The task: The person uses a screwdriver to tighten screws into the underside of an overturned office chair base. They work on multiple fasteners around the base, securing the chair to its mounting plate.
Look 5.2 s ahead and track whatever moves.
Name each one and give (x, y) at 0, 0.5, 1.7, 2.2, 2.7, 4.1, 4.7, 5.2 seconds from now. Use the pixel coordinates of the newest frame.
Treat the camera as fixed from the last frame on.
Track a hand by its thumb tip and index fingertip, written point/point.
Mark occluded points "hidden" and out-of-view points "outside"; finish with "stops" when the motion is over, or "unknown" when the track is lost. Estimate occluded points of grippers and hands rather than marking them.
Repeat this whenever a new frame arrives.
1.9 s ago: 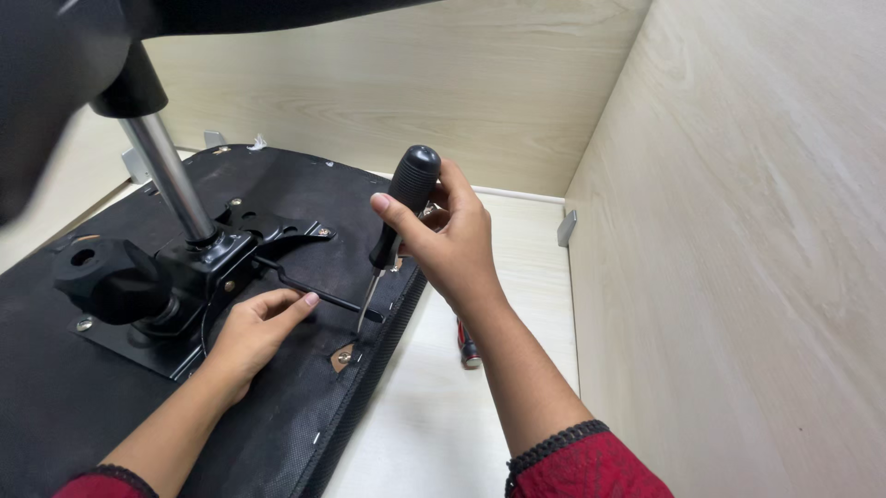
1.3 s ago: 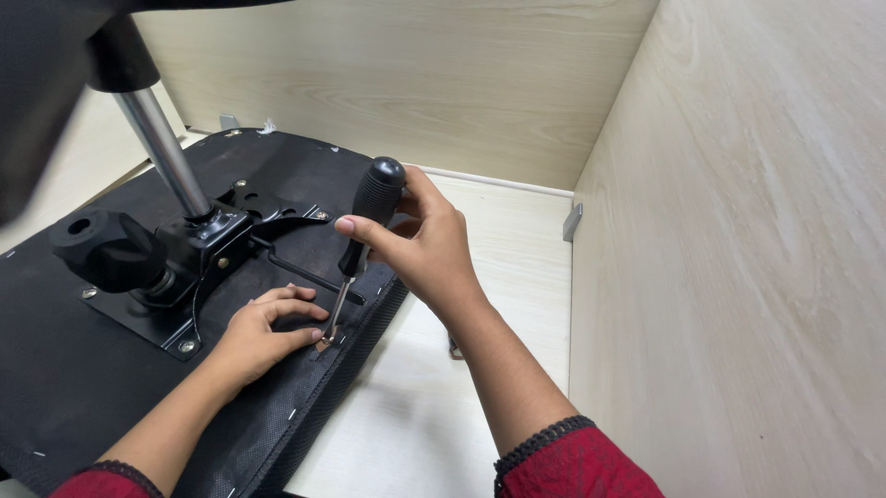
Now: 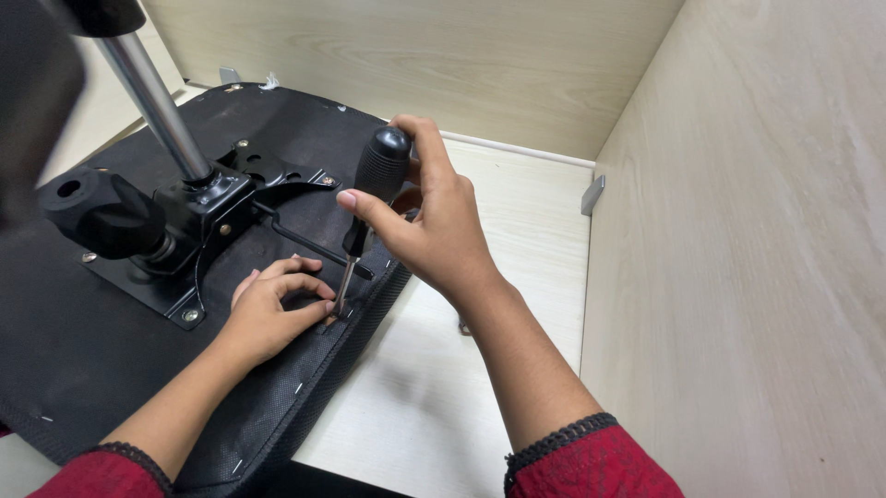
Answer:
black-handled screwdriver: (370, 201) (368, 201) (349, 188) (317, 184) (313, 187) (308, 194) (316, 186) (297, 189)
left hand: (329, 309)/(329, 300) (326, 310)/(328, 299) (342, 234)/(340, 175) (318, 246)/(321, 208) (333, 252)/(332, 219) (326, 269)/(332, 252) (317, 260)/(317, 235) (316, 258)/(324, 237)
right hand: (342, 191)/(379, 135) (341, 196)/(377, 134) (330, 203)/(343, 130) (286, 197)/(285, 123) (310, 214)/(290, 147) (237, 212)/(248, 144) (266, 199)/(278, 133) (268, 204)/(271, 122)

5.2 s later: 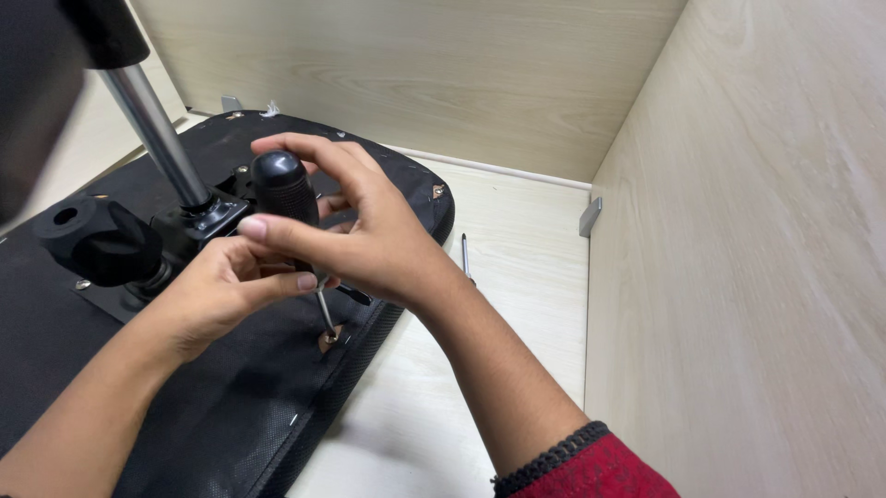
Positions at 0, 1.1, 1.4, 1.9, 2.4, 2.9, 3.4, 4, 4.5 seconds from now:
black-handled screwdriver: (293, 214) (299, 209) (301, 217) (308, 221) (305, 217) (296, 207) (302, 210) (311, 210) (303, 212)
left hand: (312, 282)/(320, 261) (299, 270)/(314, 249) (313, 284)/(320, 240) (304, 275)/(319, 242) (303, 279)/(310, 244) (305, 270)/(316, 241) (303, 272)/(321, 245) (305, 273)/(320, 246) (304, 273)/(327, 250)
right hand: (262, 229)/(268, 151) (275, 223)/(294, 159) (256, 244)/(293, 162) (265, 251)/(293, 182) (247, 252)/(285, 159) (280, 230)/(302, 163) (280, 224)/(311, 160) (278, 220)/(323, 162) (277, 229)/(321, 154)

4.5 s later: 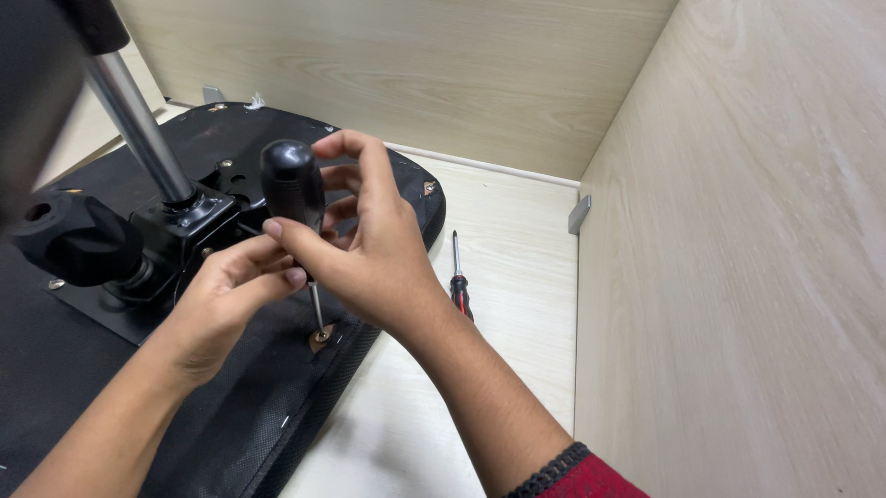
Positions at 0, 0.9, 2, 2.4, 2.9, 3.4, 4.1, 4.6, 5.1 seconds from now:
black-handled screwdriver: (299, 212) (303, 212) (290, 205) (301, 213) (300, 200) (301, 198) (300, 192) (312, 200) (314, 203)
left hand: (300, 273)/(323, 250) (298, 271)/(310, 259) (295, 269)/(317, 244) (299, 257)/(313, 250) (297, 259)/(318, 231) (299, 253)/(310, 225) (297, 254)/(309, 218) (304, 266)/(327, 237) (312, 268)/(320, 230)
right hand: (273, 229)/(318, 152) (250, 232)/(303, 147) (259, 207)/(277, 154) (246, 220)/(302, 143) (283, 202)/(322, 103) (278, 210)/(309, 122) (288, 190)/(311, 133) (266, 207)/(328, 150) (271, 213)/(311, 154)

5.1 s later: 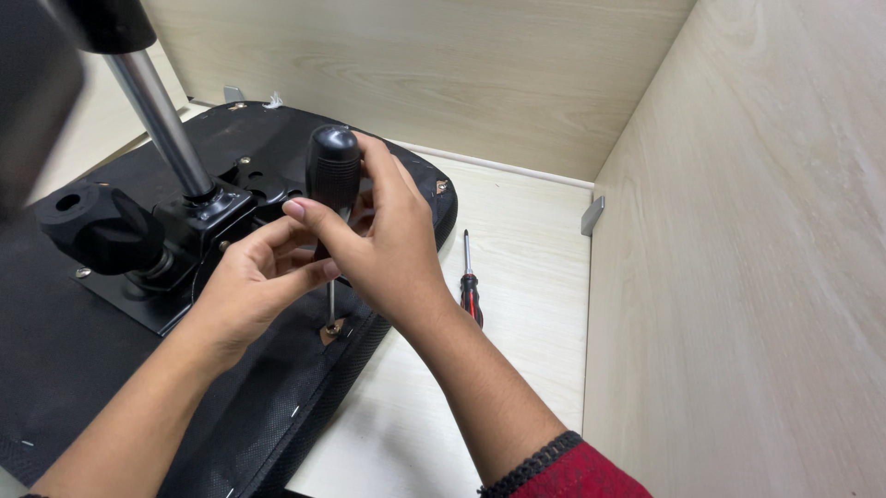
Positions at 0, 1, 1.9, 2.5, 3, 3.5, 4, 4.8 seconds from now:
black-handled screwdriver: (332, 199) (334, 197) (333, 203) (316, 202) (309, 196) (318, 204) (310, 195) (319, 198)
left hand: (329, 263)/(336, 226) (325, 258)/(334, 246) (325, 261)/(342, 238) (316, 253)/(327, 230) (302, 243)/(326, 227) (316, 262)/(328, 244) (307, 249)/(320, 228) (319, 265)/(329, 237)
right hand: (292, 208)/(331, 151) (284, 198)/(344, 143) (283, 202)/(337, 142) (274, 206)/(314, 139) (291, 207)/(315, 156) (260, 209)/(325, 140) (257, 215)/(318, 143) (253, 200)/(313, 127)

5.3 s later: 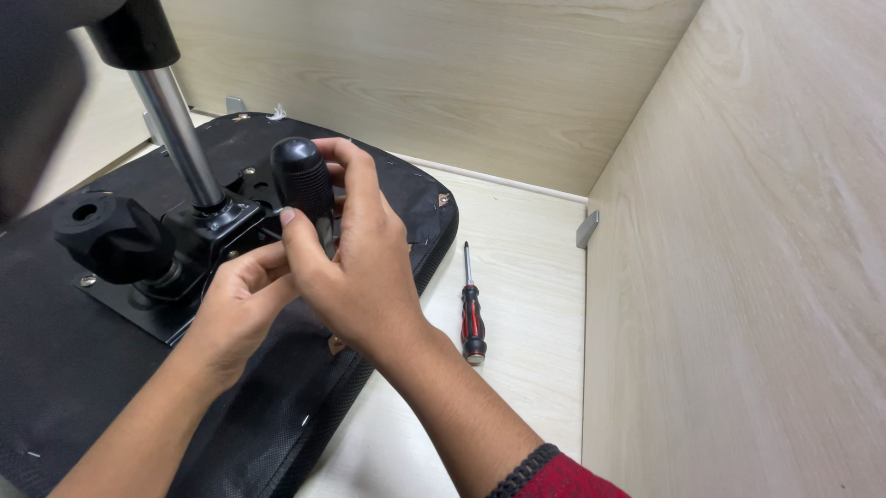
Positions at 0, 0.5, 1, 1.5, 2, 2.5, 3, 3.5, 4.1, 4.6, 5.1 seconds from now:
right hand: (288, 212)/(314, 145) (266, 218)/(324, 158) (261, 226)/(323, 149) (296, 218)/(333, 168) (275, 234)/(329, 170) (266, 251)/(326, 176) (296, 229)/(327, 174) (288, 229)/(330, 172) (263, 231)/(320, 170) (294, 226)/(323, 179) (271, 222)/(328, 165)

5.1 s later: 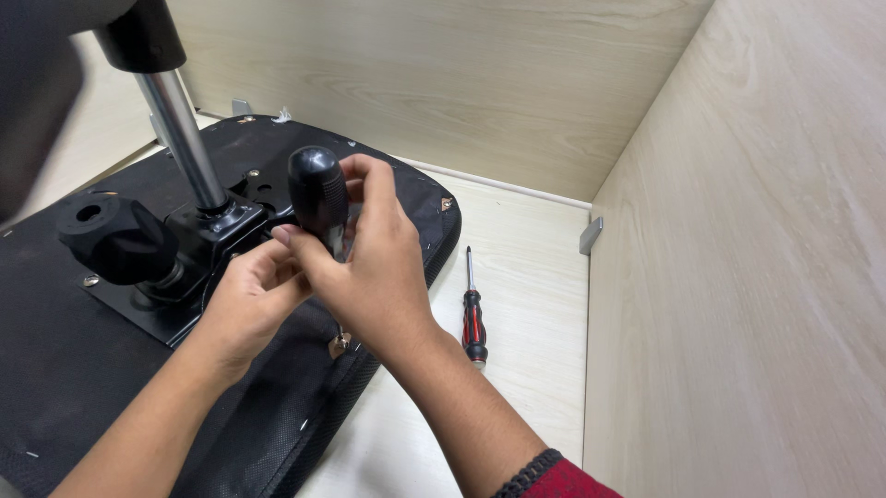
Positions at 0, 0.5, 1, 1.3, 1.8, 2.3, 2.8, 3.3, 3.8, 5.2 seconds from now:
left hand: (318, 265)/(332, 260) (316, 259)/(329, 241) (317, 265)/(330, 232) (324, 269)/(332, 257) (316, 259)/(332, 234) (321, 265)/(333, 235) (323, 259)/(332, 234) (316, 251)/(333, 233) (328, 276)/(333, 243) (326, 284)/(328, 251)
right hand: (277, 225)/(333, 169) (309, 230)/(332, 182) (295, 220)/(338, 182) (291, 228)/(323, 188) (305, 217)/(342, 171) (291, 213)/(335, 158) (306, 210)/(342, 158) (303, 208)/(348, 160) (286, 222)/(338, 170) (270, 234)/(321, 168)

